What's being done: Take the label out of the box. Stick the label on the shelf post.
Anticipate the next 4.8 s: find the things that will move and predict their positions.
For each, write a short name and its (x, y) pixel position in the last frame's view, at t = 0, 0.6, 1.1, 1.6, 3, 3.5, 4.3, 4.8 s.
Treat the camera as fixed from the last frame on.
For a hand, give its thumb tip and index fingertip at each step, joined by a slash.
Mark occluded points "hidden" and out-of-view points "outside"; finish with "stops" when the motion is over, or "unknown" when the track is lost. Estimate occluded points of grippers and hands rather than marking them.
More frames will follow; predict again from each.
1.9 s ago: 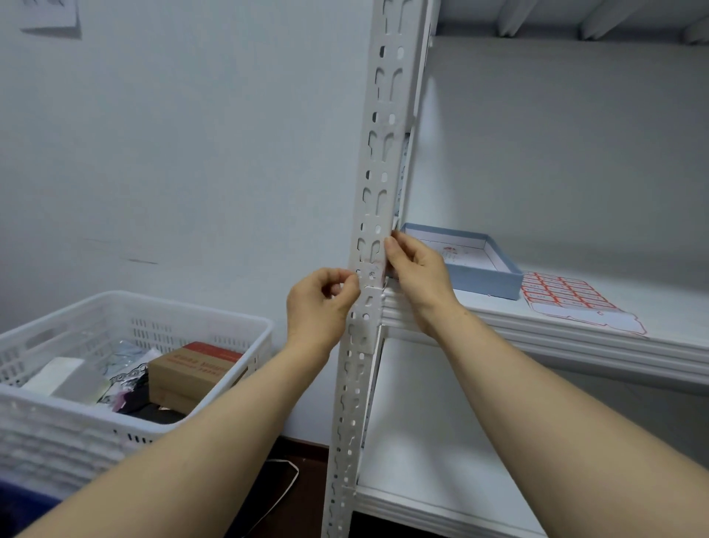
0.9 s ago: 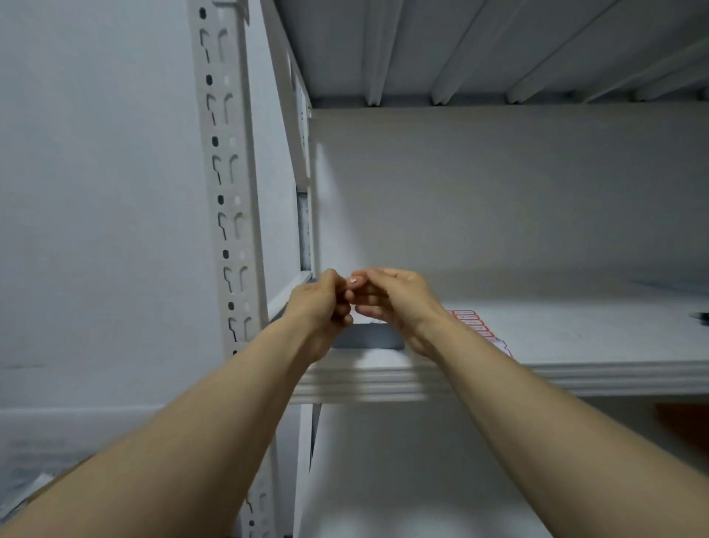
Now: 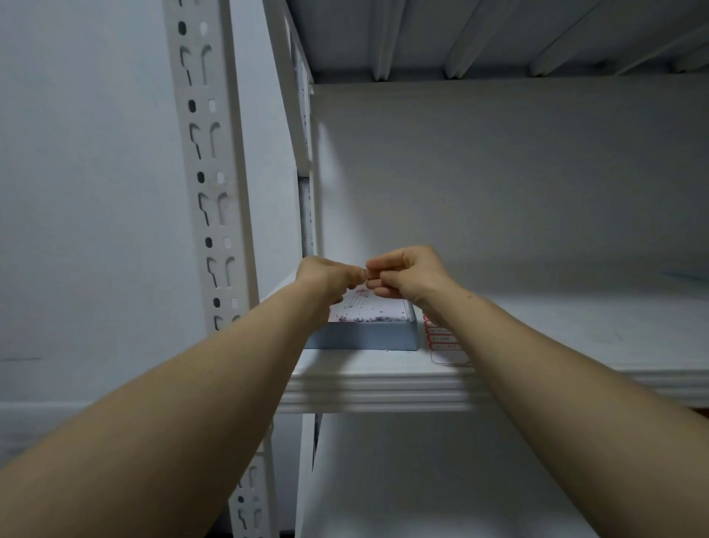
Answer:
left hand: (368, 278)/(364, 277) (352, 274)/(360, 282) (348, 272)/(341, 243) (201, 334)/(209, 323) (248, 353)/(231, 329) (246, 362)/(228, 328) (243, 359)/(230, 326) (247, 352)/(232, 329)
right hand: (386, 277)/(370, 269) (394, 281)/(374, 276) (354, 263)/(355, 248) (274, 346)/(273, 344) (260, 364)/(233, 333) (261, 364)/(236, 331) stops

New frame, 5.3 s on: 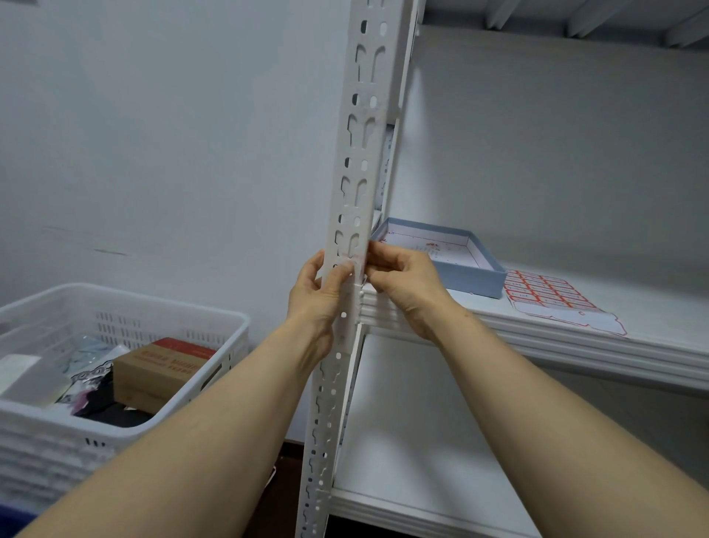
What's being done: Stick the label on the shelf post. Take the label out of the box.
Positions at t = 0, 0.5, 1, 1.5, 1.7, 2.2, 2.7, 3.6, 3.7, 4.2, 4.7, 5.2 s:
left hand: (351, 262)/(336, 248) (352, 259)/(341, 245) (346, 261)/(337, 245) (343, 265)/(336, 244) (339, 272)/(332, 247) (314, 271)/(313, 258) (337, 270)/(348, 263) (458, 221)/(458, 230) (454, 217)/(459, 224) (455, 214)/(446, 228) (457, 208)/(454, 228) (337, 257)/(303, 225)
right hand: (365, 278)/(351, 248) (367, 281)/(351, 249) (368, 282)/(353, 247) (367, 282)/(354, 247) (368, 285)/(353, 248) (368, 281)/(353, 248) (391, 271)/(384, 250) (474, 228)/(464, 221) (480, 226)/(467, 217) (471, 220)/(465, 218) (473, 214)/(460, 204) (373, 245)/(365, 219)

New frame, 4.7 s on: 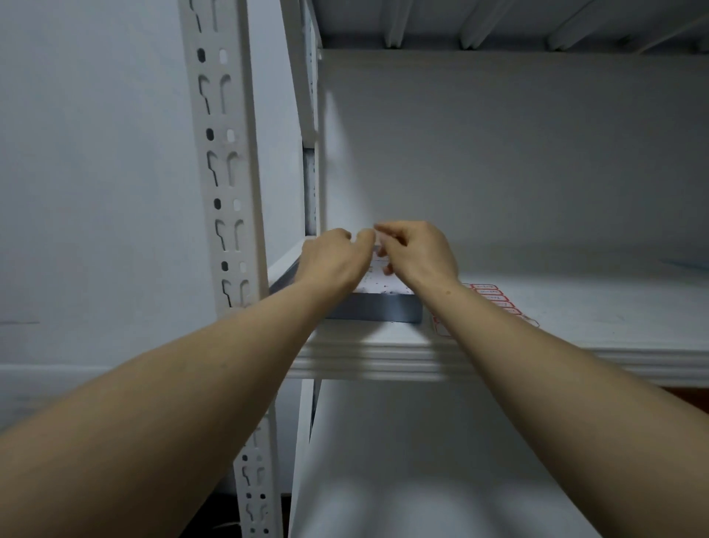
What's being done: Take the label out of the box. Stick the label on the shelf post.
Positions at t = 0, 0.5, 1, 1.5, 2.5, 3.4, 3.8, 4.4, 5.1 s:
left hand: (361, 233)/(364, 254) (228, 309)/(189, 277) (243, 323)/(256, 320) (246, 329)/(252, 315) (246, 321)/(255, 319) (244, 330)/(258, 325) (251, 337)/(257, 323) (243, 322)/(254, 316) (242, 309)/(253, 314)
right hand: (382, 236)/(370, 227) (268, 290)/(259, 261) (256, 281)/(252, 265) stops

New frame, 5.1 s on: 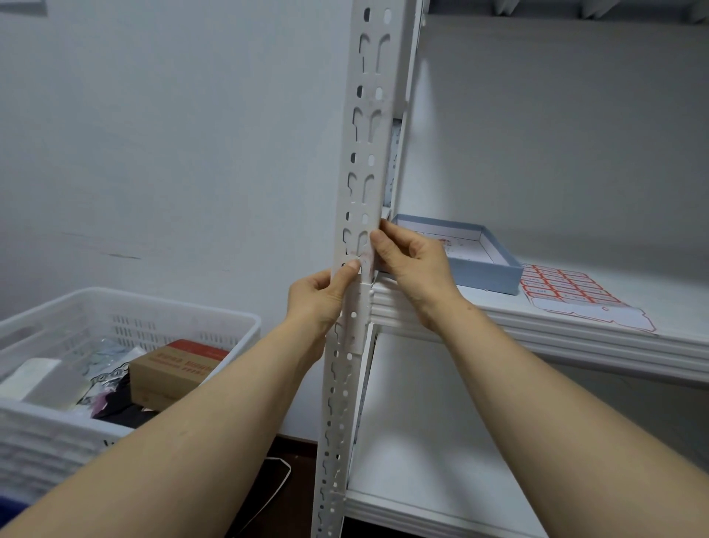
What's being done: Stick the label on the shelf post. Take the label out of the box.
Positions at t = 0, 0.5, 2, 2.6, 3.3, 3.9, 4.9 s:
sheet of red-bordered labels: (578, 296) (578, 296) (578, 296) (578, 296) (578, 296) (578, 296) (645, 291)
left hand: (355, 257)/(359, 265) (358, 255)/(361, 270) (359, 254)/(364, 272) (377, 244)/(323, 220) (497, 216)/(464, 163) (433, 221)/(450, 205) (589, 301)/(579, 301)
right hand: (373, 234)/(369, 220) (373, 234)/(367, 219) (374, 233)/(370, 220) (397, 238)/(382, 248) (501, 218)/(505, 225) (473, 230)/(459, 225) (605, 285)/(616, 289)

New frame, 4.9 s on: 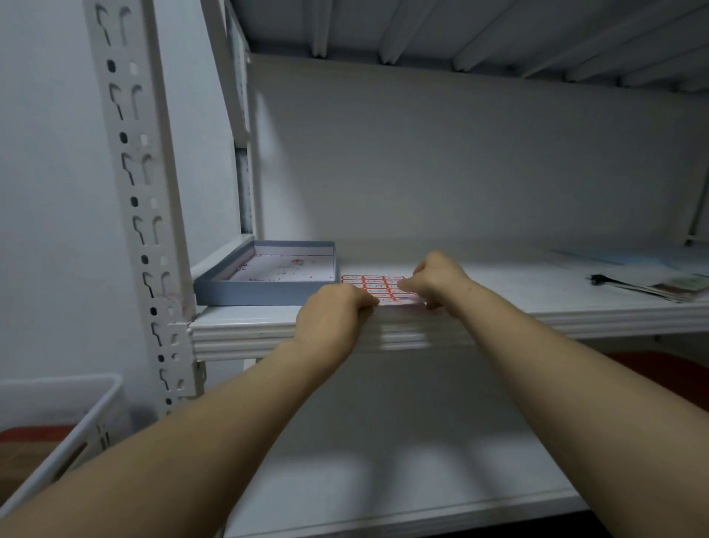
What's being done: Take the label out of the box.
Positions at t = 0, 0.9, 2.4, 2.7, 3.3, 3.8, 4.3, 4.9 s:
sheet of red-bordered labels: (382, 291) (407, 341) (397, 343) (398, 344) (397, 342) (399, 341) (398, 337) (397, 330)
red-bordered label with handwritten number: hidden (359, 338) hidden hidden hidden (363, 326) (360, 320) (380, 301)
left hand: (377, 301)/(376, 302) (353, 354)/(354, 344) (351, 342)/(350, 345) (353, 330)/(354, 341) (349, 335)/(349, 341) (359, 316)/(357, 335) (354, 320)/(350, 333) (351, 328)/(350, 341)
right hand: (402, 283)/(411, 285) (358, 333)/(350, 320) (369, 337)/(357, 323) (371, 339)/(357, 322) (365, 337)/(356, 324) (362, 329)/(359, 327) (351, 320)/(357, 323) (383, 295)/(382, 305)

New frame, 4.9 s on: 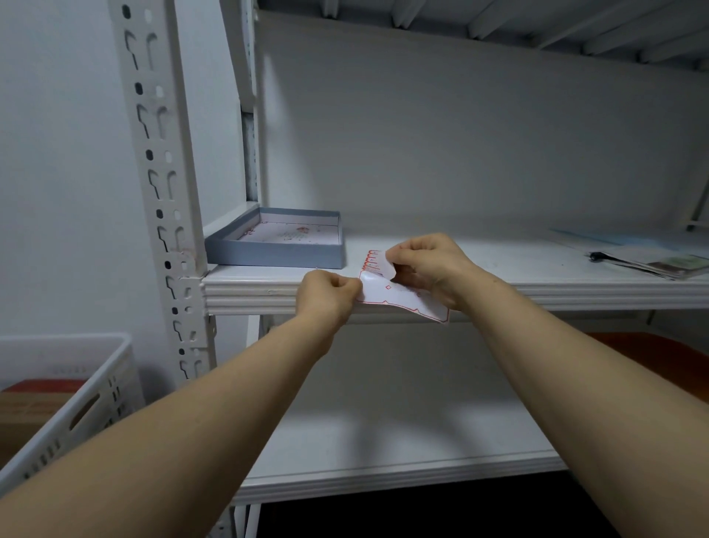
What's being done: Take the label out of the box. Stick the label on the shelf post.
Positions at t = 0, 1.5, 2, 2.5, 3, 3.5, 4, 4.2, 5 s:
sheet of red-bordered labels: (401, 291) (374, 265) stops
red-bordered label with handwritten number: (384, 265) (330, 233) (251, 271) (187, 282) (166, 265) (177, 261) (181, 261) stops
left hand: (356, 290)/(355, 300) (314, 235)/(317, 248) (220, 249)/(236, 274) (127, 283)/(140, 288) (161, 271)/(153, 253) (169, 258)/(159, 248) (172, 254)/(166, 245) (173, 255)/(168, 246) (168, 254)/(172, 241)
right hand: (388, 260)/(387, 269) (375, 221)/(361, 226) (265, 266)/(264, 279) (208, 282)/(196, 291) (177, 262)/(174, 263) (179, 259)/(177, 261) (184, 260)/(182, 263) (189, 259)/(186, 267) (180, 271)/(189, 251)

